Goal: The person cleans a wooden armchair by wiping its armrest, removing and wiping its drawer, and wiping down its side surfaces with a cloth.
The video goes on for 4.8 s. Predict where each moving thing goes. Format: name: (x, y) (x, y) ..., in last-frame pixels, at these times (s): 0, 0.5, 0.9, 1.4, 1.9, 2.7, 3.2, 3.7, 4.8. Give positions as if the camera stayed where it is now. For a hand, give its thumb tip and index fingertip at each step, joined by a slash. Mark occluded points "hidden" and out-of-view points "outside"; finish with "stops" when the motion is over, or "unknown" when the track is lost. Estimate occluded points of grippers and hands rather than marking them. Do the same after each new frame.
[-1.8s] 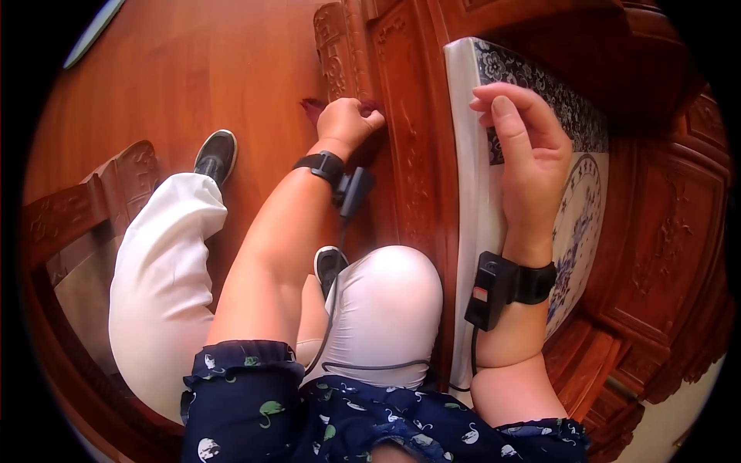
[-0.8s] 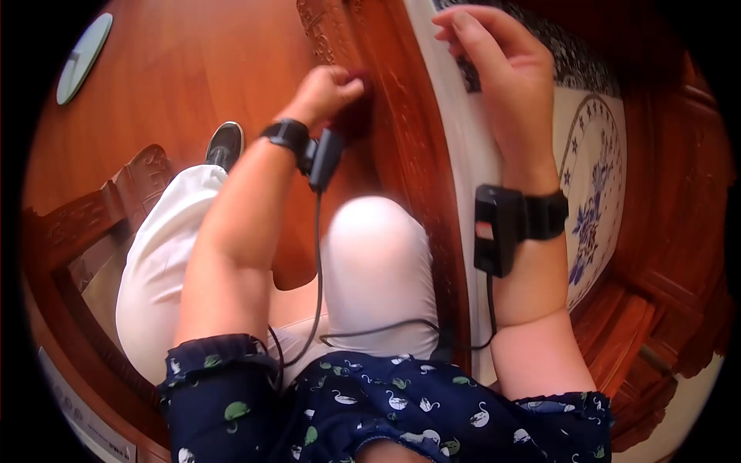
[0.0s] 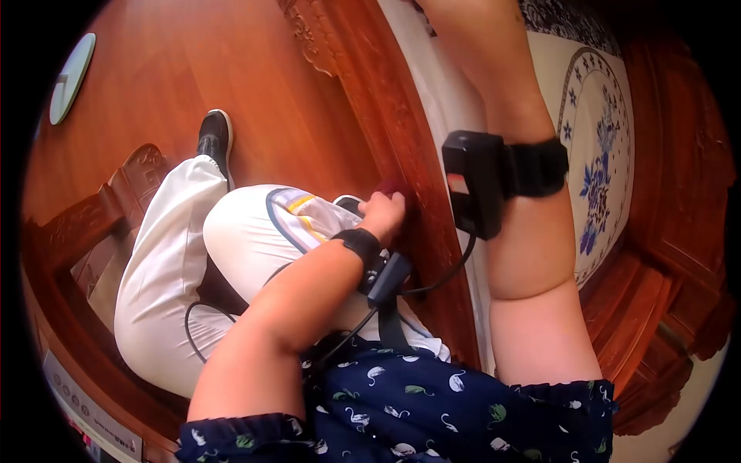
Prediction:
dark red cloth: (394, 191) (338, 80) (384, 181) (369, 154) (367, 153) (367, 153) (358, 137) (356, 129) (343, 99)
left hand: (399, 195)/(391, 198) (351, 85)/(336, 94) (397, 194)/(381, 189) (386, 175)/(378, 168) (374, 159)/(361, 158) (370, 162)/(358, 155) (368, 135)/(354, 139) (349, 128)/(355, 134) (342, 97)/(346, 107)

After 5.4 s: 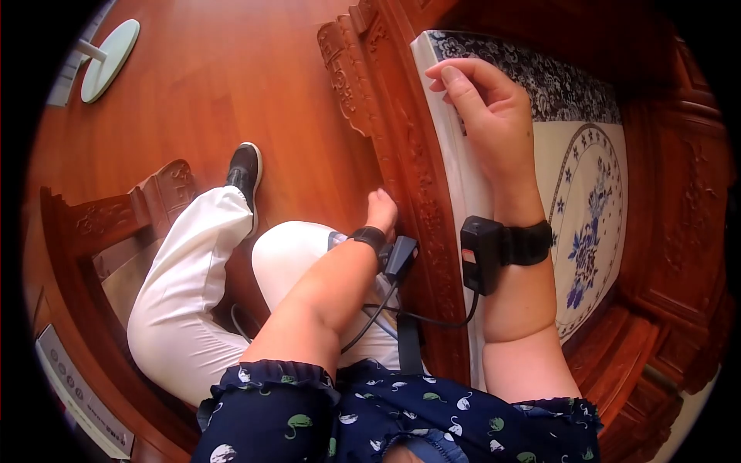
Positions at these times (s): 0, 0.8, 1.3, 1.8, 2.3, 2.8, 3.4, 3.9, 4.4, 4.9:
dark red cloth: (380, 190) (389, 263) (397, 201) (400, 220) (404, 253) (375, 284) (401, 302) (379, 262) (378, 276) (381, 261)
left hand: (379, 183)/(384, 189) (417, 251)/(396, 259) (391, 195)/(393, 195) unknown

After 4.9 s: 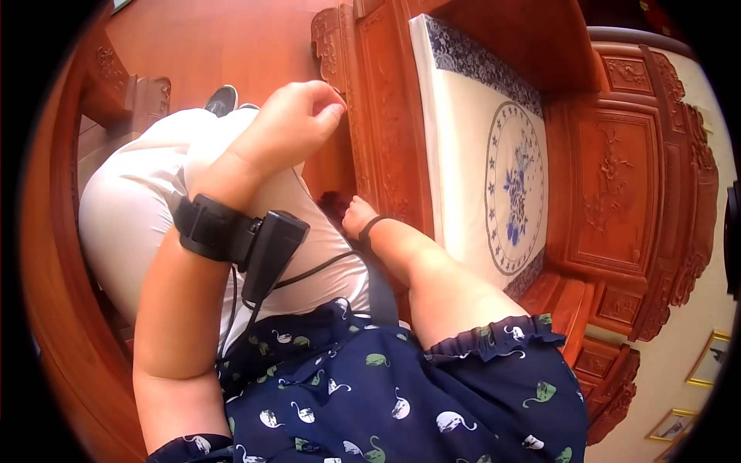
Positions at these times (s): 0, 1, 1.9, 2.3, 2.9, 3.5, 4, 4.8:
dark red cloth: (335, 205) (361, 141) (343, 157) (347, 156) (384, 112) (351, 70) (373, 126) (377, 118)
left hand: (340, 108)/(338, 107) (361, 103)/(356, 104) (362, 108)/(357, 107) (369, 111)/(364, 109) (377, 100)/(372, 61) (363, 68)/(347, 52) (379, 124)/(366, 126) (385, 127)/(372, 113)
right hand: (351, 237)/(356, 231) (369, 144)/(368, 136) (362, 144)/(360, 137) (361, 141)/(360, 131) (386, 102)/(373, 92) (478, 39)/(450, 35) (463, 28)/(433, 21) (462, 28)/(420, 21)

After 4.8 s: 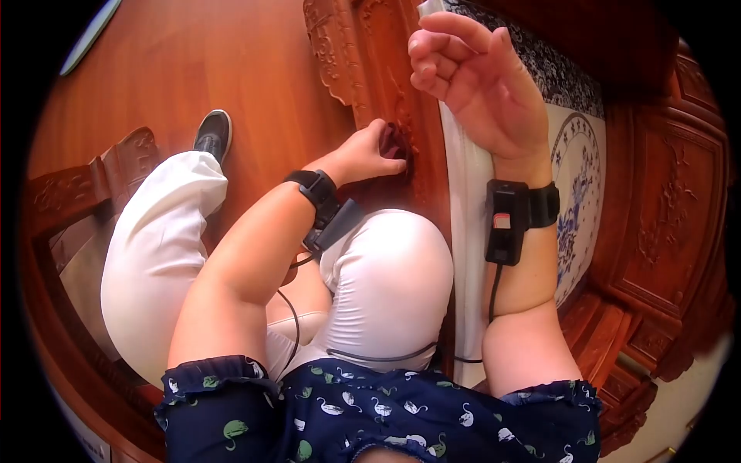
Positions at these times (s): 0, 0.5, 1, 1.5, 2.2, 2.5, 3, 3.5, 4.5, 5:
dark red cloth: (393, 148) (391, 152) (374, 149) (392, 153) (374, 166) (395, 154) (388, 130) (381, 143) (351, 95) (389, 99)
left hand: (401, 165)/(386, 138) (401, 157)/(392, 141) (393, 153)/(387, 138) (399, 158)/(391, 145) (388, 149)/(388, 141) (404, 162)/(398, 146) (396, 121)/(388, 107) (392, 121)/(392, 119) (344, 68)/(349, 75) (398, 108)/(387, 79)
right hand: (516, 35)/(425, 22) (497, 30)/(417, 25) stops

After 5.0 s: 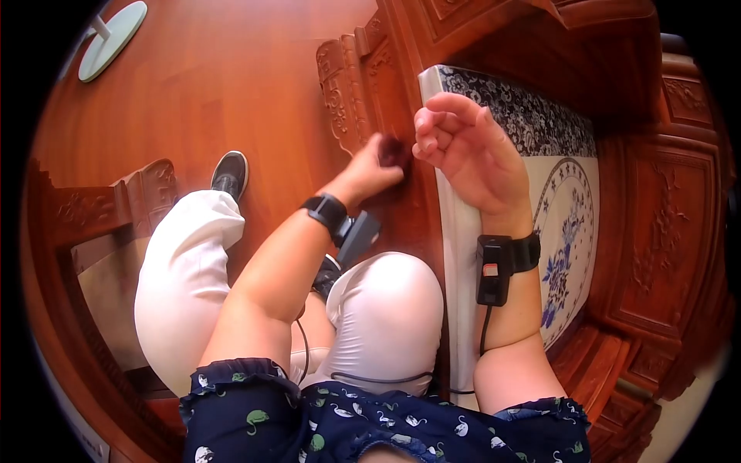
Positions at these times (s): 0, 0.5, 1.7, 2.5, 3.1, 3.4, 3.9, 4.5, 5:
dark red cloth: (393, 156) (383, 122) (372, 64) (365, 63) (373, 66) (372, 66) (372, 67) (369, 76) (349, 80)
left hand: (400, 166)/(391, 137) (395, 131)/(377, 107) (381, 54)/(379, 53) (376, 54)/(369, 47) (381, 58)/(375, 58) (384, 55)/(384, 57) (384, 57)/(383, 57) (382, 57)/(385, 59) (350, 66)/(362, 71)
right hand: (489, 108)/(431, 102) (453, 52)/(412, 50) outside outside outside outside outside outside outside

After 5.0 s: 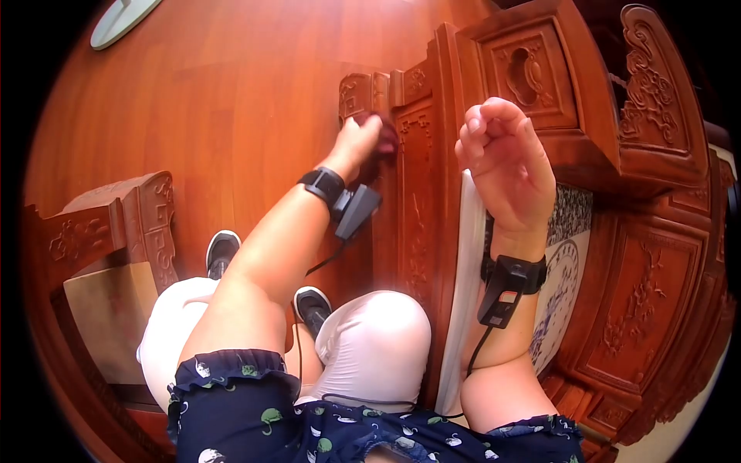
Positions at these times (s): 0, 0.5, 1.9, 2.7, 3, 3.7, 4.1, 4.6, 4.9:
dark red cloth: (380, 137) (390, 84) (388, 97) (384, 85) (374, 115) (370, 162) (383, 119) (368, 110) (359, 120)
left hand: (385, 122)/(395, 129) (418, 99)/(410, 78) (406, 111)/(409, 88) (396, 93)/(396, 74) (401, 139)/(396, 108) (398, 178)/(394, 147) (400, 137)/(401, 119) (373, 141)/(385, 121) (375, 144)/(381, 124)
right hand: (531, 121)/(483, 106) (538, 112)/(491, 92) (534, 104)/(490, 89) (528, 107)/(485, 94) (525, 111)/(484, 97) (529, 107)/(483, 93) (526, 109)/(488, 93) (532, 116)/(488, 103) (537, 120)/(491, 110)

